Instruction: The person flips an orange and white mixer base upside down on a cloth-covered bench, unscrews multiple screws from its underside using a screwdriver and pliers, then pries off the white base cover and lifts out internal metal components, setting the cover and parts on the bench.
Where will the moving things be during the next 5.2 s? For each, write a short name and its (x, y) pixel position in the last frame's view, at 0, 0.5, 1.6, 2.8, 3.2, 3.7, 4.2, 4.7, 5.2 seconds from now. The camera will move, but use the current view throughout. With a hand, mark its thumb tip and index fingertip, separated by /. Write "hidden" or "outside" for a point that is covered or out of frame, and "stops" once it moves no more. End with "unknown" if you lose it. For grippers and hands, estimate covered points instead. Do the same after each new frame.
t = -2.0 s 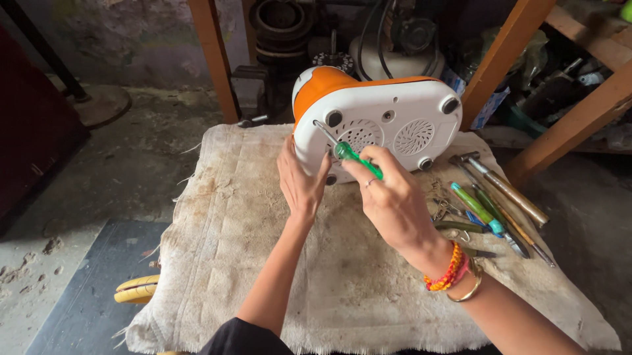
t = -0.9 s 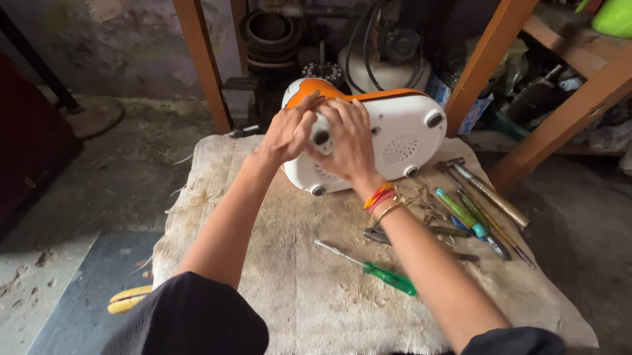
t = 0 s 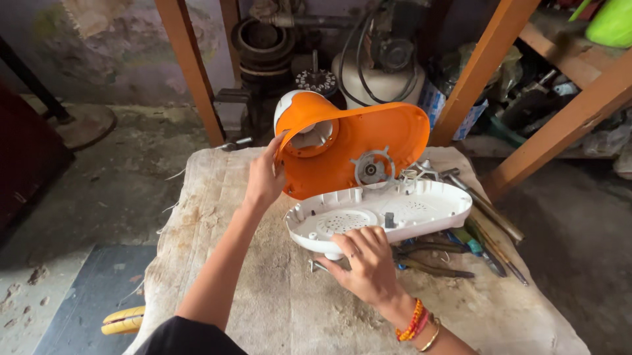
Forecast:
white vented base cover: (378, 215) (379, 221) (376, 249) (365, 246) (338, 258) (338, 246) (244, 227) (210, 198) (212, 200)
angular metal motor bracket: (419, 173) (419, 173) (422, 175) (407, 182) stops
left hand: (278, 163)/(283, 130) (288, 189)/(281, 178) (292, 189)/(284, 165) (285, 198)/(290, 187) (291, 190)/(292, 181) (292, 197)/(290, 178) (235, 239)/(260, 207) (226, 247)/(267, 204) (276, 208)/(273, 184)
right hand: (320, 259)/(334, 238) (323, 273)/(334, 255) (431, 191)/(427, 180) (454, 215)/(444, 219) (426, 226)/(419, 225) (438, 221)/(419, 217) (335, 241)/(323, 219) (230, 239)/(248, 215) (229, 253)/(247, 225)

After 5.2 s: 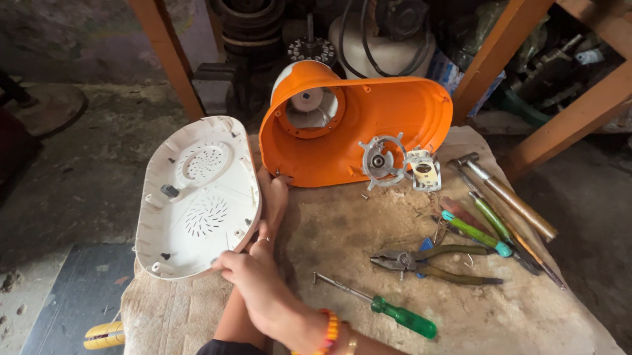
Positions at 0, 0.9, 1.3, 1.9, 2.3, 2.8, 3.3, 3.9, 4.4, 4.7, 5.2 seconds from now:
orange and white mixer body: (351, 126) (356, 135) (355, 136) (356, 136) (358, 136) (353, 139) (353, 136) (357, 134) (358, 126) (355, 128) (345, 135)
angular metal motor bracket: (424, 171) (451, 177) (432, 175) (346, 235) stops
round metal motor housing: (382, 161) (382, 161) (382, 161) (382, 161) (382, 161) (382, 161) (382, 161) (386, 178) (385, 205) (390, 210) (390, 210)
left hand: (273, 199)/(268, 172) (290, 190)/(290, 172) (291, 185)/(263, 155) (307, 183)/(258, 161) (294, 182)/(251, 158) (283, 190)/(253, 152) (288, 187)/(249, 155) (316, 181)/(297, 152) (320, 188)/(316, 166) (315, 188)/(313, 172) (277, 168)/(275, 163)
right hand: (222, 259)/(241, 222) (461, 175)/(449, 157) (448, 173)/(437, 163) (370, 201)/(366, 192) (367, 202)/(372, 197) (422, 175)/(424, 174) (426, 175)/(431, 171) (406, 182)/(399, 171) (415, 190)/(406, 194) (446, 155)/(471, 128) (428, 124)/(426, 115)

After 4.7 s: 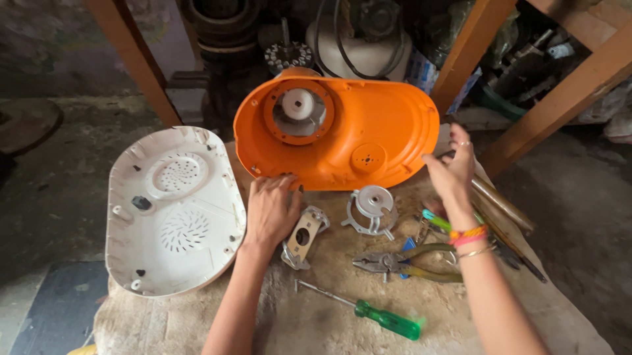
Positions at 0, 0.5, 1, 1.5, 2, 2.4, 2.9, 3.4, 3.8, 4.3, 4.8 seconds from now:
orange and white mixer body: (334, 131) (324, 138) (314, 108) (324, 125) (325, 129) (312, 123) (305, 132) (303, 137) stops
left hand: (297, 193)/(294, 177) (256, 175)/(254, 170) (224, 163)/(253, 156) (295, 171)/(281, 164) (277, 166)/(275, 164) (271, 173)/(260, 161) (270, 177)/(257, 172) (267, 174)/(250, 184) (286, 184)/(249, 198) (307, 198)/(304, 200) (302, 207)/(303, 207)
right hand: (426, 154)/(449, 126) (406, 124)/(404, 115) (386, 148)/(378, 139) (415, 167)/(397, 143) (428, 177)/(416, 145) (403, 149)/(403, 135) (388, 145)/(388, 136) (367, 192)/(368, 174) (363, 220)/(357, 192) (368, 220)/(357, 194) (364, 224)/(356, 195)

